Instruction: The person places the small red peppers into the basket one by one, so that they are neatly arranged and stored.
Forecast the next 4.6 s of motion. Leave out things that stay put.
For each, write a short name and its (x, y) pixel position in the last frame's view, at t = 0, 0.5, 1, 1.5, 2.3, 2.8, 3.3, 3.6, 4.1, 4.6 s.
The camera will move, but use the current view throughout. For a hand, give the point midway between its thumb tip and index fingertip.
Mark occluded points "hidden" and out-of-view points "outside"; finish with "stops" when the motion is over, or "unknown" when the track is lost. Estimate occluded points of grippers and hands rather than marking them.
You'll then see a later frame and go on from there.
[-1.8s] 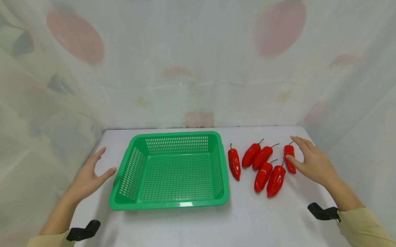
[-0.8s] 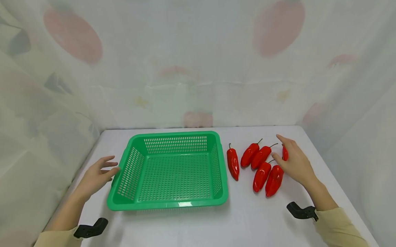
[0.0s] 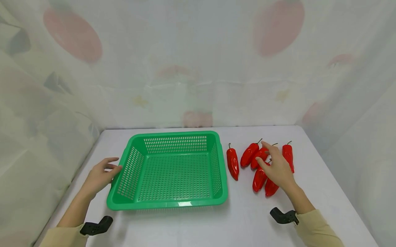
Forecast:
right hand: (256, 152) (251, 152) (245, 151) (238, 153) (230, 158) (229, 158) (228, 158) (228, 158) (230, 154) (232, 152)

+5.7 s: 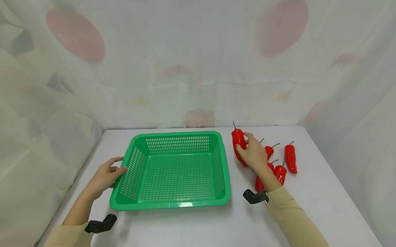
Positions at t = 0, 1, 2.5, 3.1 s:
small red pepper: (239, 145) (232, 134) (197, 144) (183, 153)
right hand: (238, 139) (230, 127) (193, 138) (180, 146)

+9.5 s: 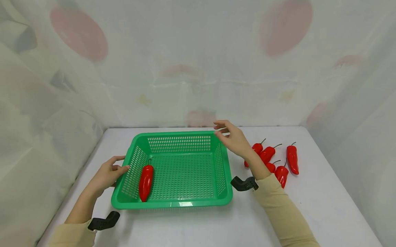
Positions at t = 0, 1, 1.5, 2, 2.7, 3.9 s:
small red pepper: (255, 151) (255, 151) (255, 151) (253, 155) (251, 155) (243, 153)
right hand: (210, 128) (245, 132) (253, 140) (255, 146) (251, 148) (240, 147)

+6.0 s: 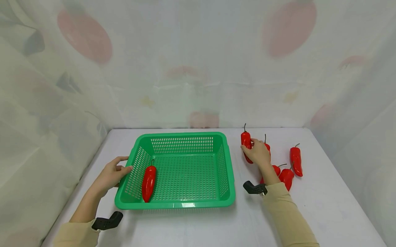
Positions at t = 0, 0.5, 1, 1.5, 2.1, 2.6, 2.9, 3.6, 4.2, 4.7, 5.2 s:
small red pepper: (247, 146) (246, 141) (242, 138) (233, 136) (219, 139) (212, 141) (206, 143) (196, 148) (186, 154) (178, 161) (169, 165)
right hand: (244, 143) (243, 137) (238, 133) (230, 131) (214, 134) (207, 136) (201, 138) (190, 144) (181, 150) (171, 156) (163, 161)

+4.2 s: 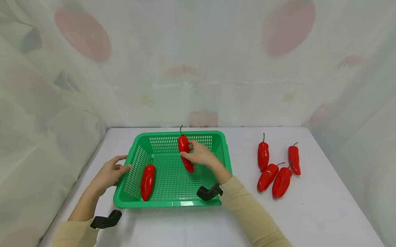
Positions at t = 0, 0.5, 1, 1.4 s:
small red pepper: (185, 153) (177, 160) (168, 164) (165, 169)
right hand: (179, 148) (170, 155) (161, 160) (158, 165)

